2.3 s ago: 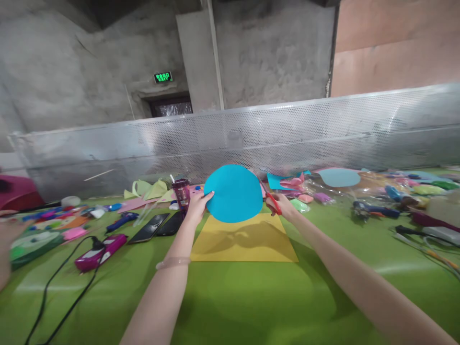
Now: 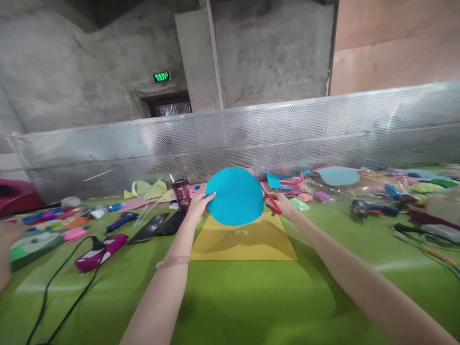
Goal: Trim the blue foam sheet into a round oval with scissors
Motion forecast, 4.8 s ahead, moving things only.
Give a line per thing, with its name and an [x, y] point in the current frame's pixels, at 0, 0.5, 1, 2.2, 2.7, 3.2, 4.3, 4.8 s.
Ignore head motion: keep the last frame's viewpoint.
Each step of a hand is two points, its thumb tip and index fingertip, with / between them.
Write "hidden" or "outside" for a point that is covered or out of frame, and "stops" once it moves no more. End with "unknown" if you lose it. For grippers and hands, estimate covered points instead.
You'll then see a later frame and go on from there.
blue foam oval: [235, 196] [235, 196] [235, 196] [241, 230] stops
red-handled scissors: [272, 199] [271, 199] [272, 199] [268, 204] [268, 204] [268, 204] [267, 203] [261, 207]
black smartphone: [148, 228] [148, 228] [148, 228] [155, 222] [155, 214] hidden [153, 227] [153, 227]
left hand: [216, 193]/[217, 193] [216, 193]/[217, 194] [216, 193]/[217, 193] [160, 224]/[144, 220] [156, 215]/[140, 213] unknown
right hand: [263, 200]/[268, 206] [263, 199]/[265, 203] [263, 200]/[269, 205] [264, 204]/[268, 210] [262, 204]/[268, 210] [262, 204]/[267, 211] [261, 203]/[265, 207] [258, 214]/[260, 211]

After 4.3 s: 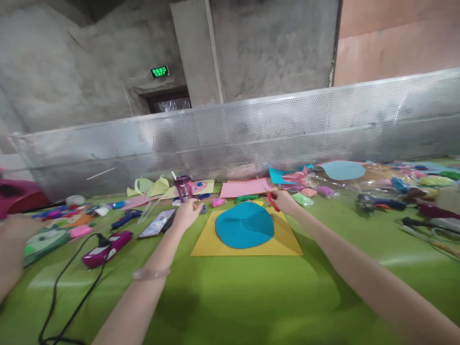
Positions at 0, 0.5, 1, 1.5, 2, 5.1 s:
blue foam oval: [244, 225] [243, 227] [263, 188] [256, 175] [267, 162] [246, 245]
red-handled scissors: [271, 198] [265, 203] [294, 162] [287, 140] [289, 109] [300, 193]
yellow foam sheet: [247, 251] [247, 251] [248, 237] [312, 266] [415, 274] [205, 255]
right hand: [265, 199]/[269, 203] [262, 209]/[263, 207] [283, 169]/[286, 166] [276, 152]/[279, 148] [272, 126]/[279, 122] [301, 192]/[302, 194]

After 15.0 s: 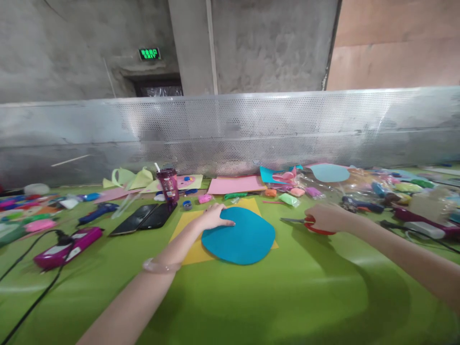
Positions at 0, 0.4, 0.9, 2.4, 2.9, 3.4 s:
yellow foam sheet: [195, 247] [195, 249] [194, 248] [199, 211] stops
left hand: [235, 223]/[228, 209] [235, 224]/[227, 208] [236, 223]/[227, 209] [226, 227]/[224, 214] stops
right hand: [309, 222]/[317, 226] [308, 220]/[316, 226] [311, 220]/[314, 225] [307, 219]/[308, 220] [307, 222]/[310, 223] [307, 221]/[308, 220]

